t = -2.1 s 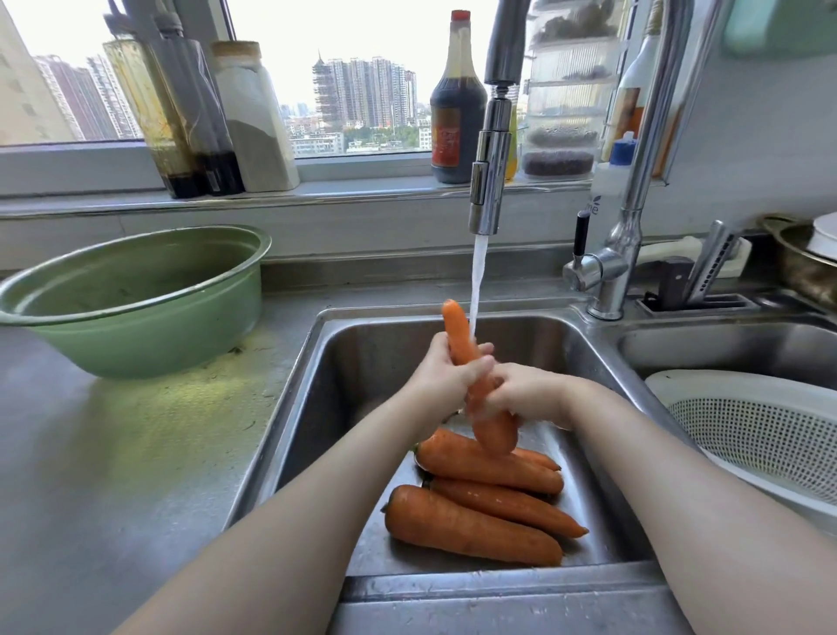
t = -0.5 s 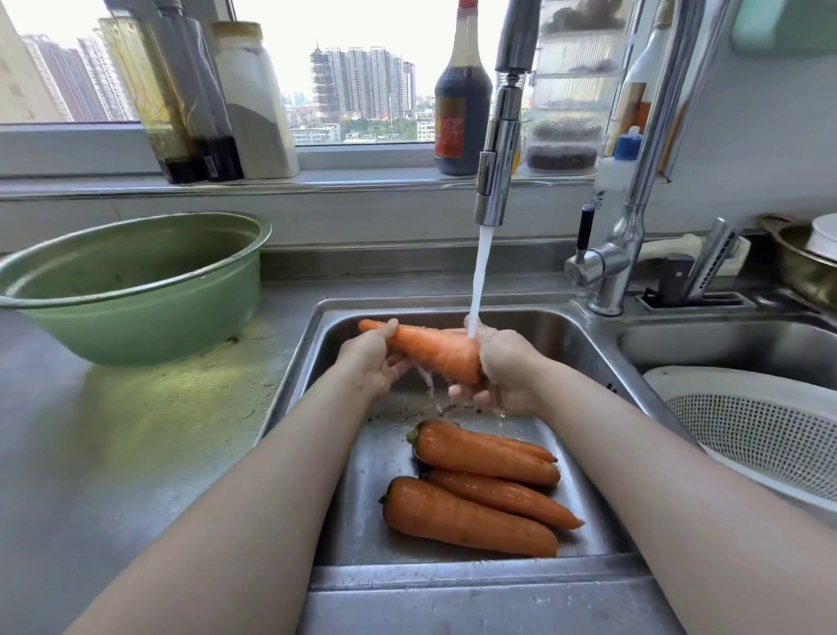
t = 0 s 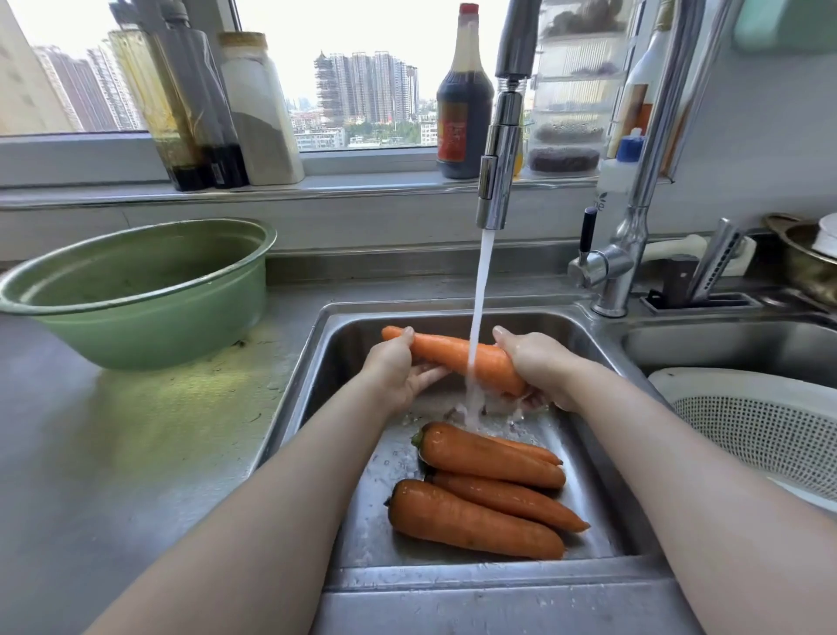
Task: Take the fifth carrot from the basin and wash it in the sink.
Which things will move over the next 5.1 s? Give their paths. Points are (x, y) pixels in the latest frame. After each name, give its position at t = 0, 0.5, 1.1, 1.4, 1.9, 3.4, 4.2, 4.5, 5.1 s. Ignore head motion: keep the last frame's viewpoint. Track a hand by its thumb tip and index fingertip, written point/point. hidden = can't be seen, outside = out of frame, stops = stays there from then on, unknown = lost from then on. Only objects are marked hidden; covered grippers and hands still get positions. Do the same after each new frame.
long slender carrot: (458, 357) (511, 398) (492, 417) stops
thick carrot with green top: (471, 524) (471, 524) (471, 524) (470, 525) (458, 383) (454, 552) stops
large thick carrot: (487, 457) (487, 457) (487, 457) (487, 457) (487, 457) (465, 437) (468, 522) (475, 524) (475, 524)
slim curved carrot: (510, 500) (510, 500) (510, 500) (510, 500) (510, 500) (510, 500) (510, 500) (497, 482) (472, 454)
left hand: (414, 330)/(415, 345) (461, 353)/(468, 347) (422, 489)/(399, 479) (435, 532)/(393, 508) (418, 345)/(411, 385) (433, 397)/(428, 412) (448, 487)/(436, 472) (430, 443)/(429, 440) (441, 475)/(437, 451)
right hand: (490, 327)/(488, 360) (519, 441)/(516, 421) (499, 437)/(499, 432) (488, 475)/(489, 464) (481, 411)/(468, 386) (484, 437)/(480, 424) (508, 489)/(522, 483) (502, 513)/(503, 484) (512, 468)/(485, 443)

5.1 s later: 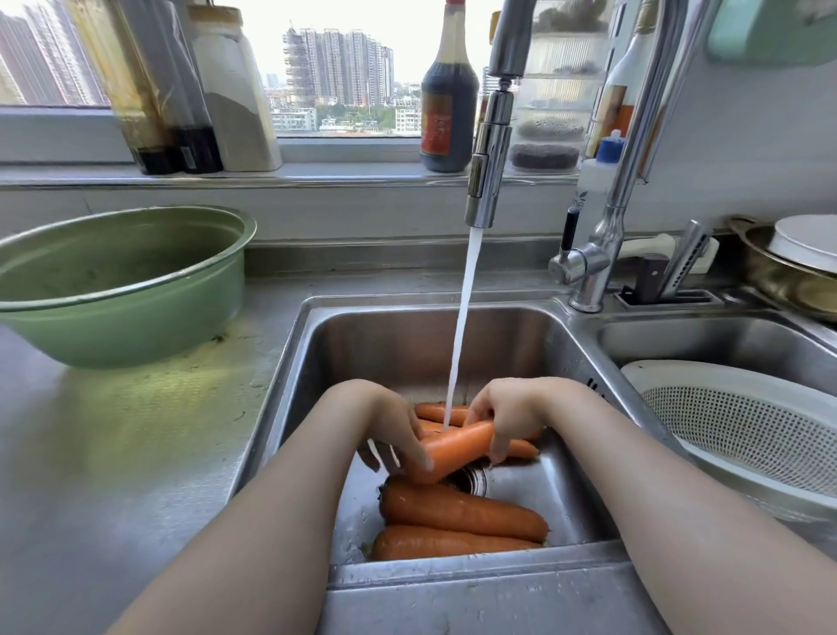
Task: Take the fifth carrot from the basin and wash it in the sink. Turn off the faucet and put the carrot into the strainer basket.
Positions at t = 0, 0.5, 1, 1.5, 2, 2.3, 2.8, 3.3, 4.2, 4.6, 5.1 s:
long slender carrot: (451, 415) (451, 415) (451, 415) (451, 415) (451, 415) (451, 415) (451, 415) (451, 415) (541, 347) (828, 366) (836, 474)
slim curved carrot: (458, 448) (504, 466) (481, 478) stops
black faucet lever: (569, 230) (569, 230) (569, 230) (569, 230) (575, 217) (578, 209) (584, 219) stops
left hand: (427, 469)/(421, 444) (420, 437)/(429, 437) (390, 424)/(388, 423) (442, 375)/(451, 383) (457, 256)/(474, 262) (477, 266)/(487, 265) (485, 282)/(486, 280) (452, 392)/(455, 376) (500, 372)/(509, 343) (706, 337)/(697, 320) (705, 380)/(695, 380)
right hand: (494, 459)/(468, 435) (541, 480)/(548, 465) (476, 455)/(478, 449) (452, 398)/(453, 403) (546, 252)/(526, 236) (597, 248)/(571, 184) (516, 294)/(495, 278) (507, 421)/(493, 406) (529, 374)/(531, 363) (747, 387)/(763, 379) (735, 418)/(725, 423)

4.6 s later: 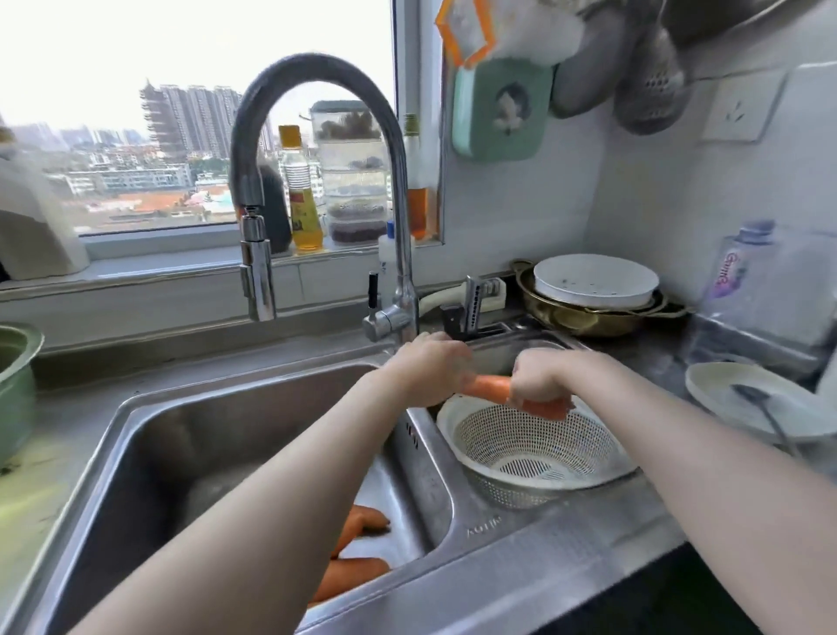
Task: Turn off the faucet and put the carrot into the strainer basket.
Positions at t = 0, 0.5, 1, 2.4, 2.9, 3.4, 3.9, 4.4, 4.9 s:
long slender carrot: (510, 391) (546, 462) stops
slim curved carrot: (349, 526) (349, 526) (349, 526) (349, 526) (349, 526) (349, 526) (319, 524) (321, 452) (443, 381)
medium tapered carrot: (371, 520) (371, 520) (371, 520) (490, 389) (531, 465) hidden hidden hidden (531, 465)
left hand: (472, 373)/(471, 358) (489, 403)/(487, 403) (322, 478)/(333, 462) (480, 389)/(478, 378) (513, 439)/(498, 448) (355, 467)/(354, 467) (296, 538)/(315, 484) (300, 491)/(302, 452) (417, 397)/(427, 365)
right hand: (509, 404)/(524, 394) (518, 427)/(516, 432) (355, 456)/(349, 457) (502, 396)/(505, 398) (532, 455)/(525, 448) (362, 465)/(357, 466) (337, 507)/(352, 517) (322, 471)/(328, 452) (461, 383)/(464, 377)

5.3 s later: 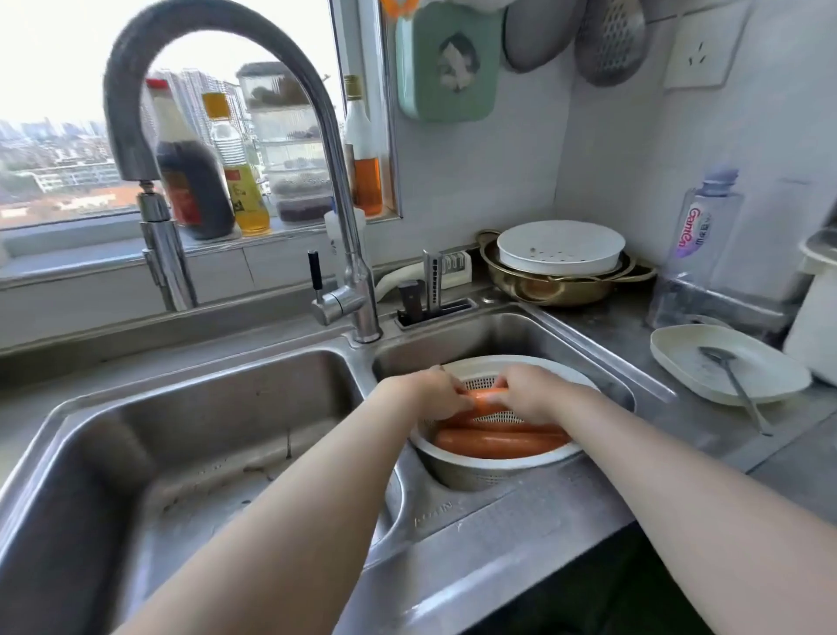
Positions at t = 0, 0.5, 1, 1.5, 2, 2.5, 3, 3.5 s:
large thick carrot: (279, 570) (279, 570) (279, 570) (283, 571) (279, 576) (238, 444) (391, 362) (489, 412)
slim curved carrot: (481, 401) (471, 410) (497, 414) (497, 414) (497, 414) (497, 414) (497, 414) hidden
left hand: (473, 400)/(463, 396) (462, 395)/(459, 382) (284, 448)/(287, 442) (209, 582)/(226, 551) (187, 602)/(223, 560) (207, 477)/(212, 415) (363, 343)/(363, 326) (460, 406)/(465, 385)
right hand: (483, 398)/(496, 403) (478, 416)/(468, 384) (311, 435)/(301, 437) (257, 593)/(277, 556) (249, 600)/(276, 565) (231, 493)/(232, 436) (386, 395)/(390, 371) (485, 424)/(484, 409)

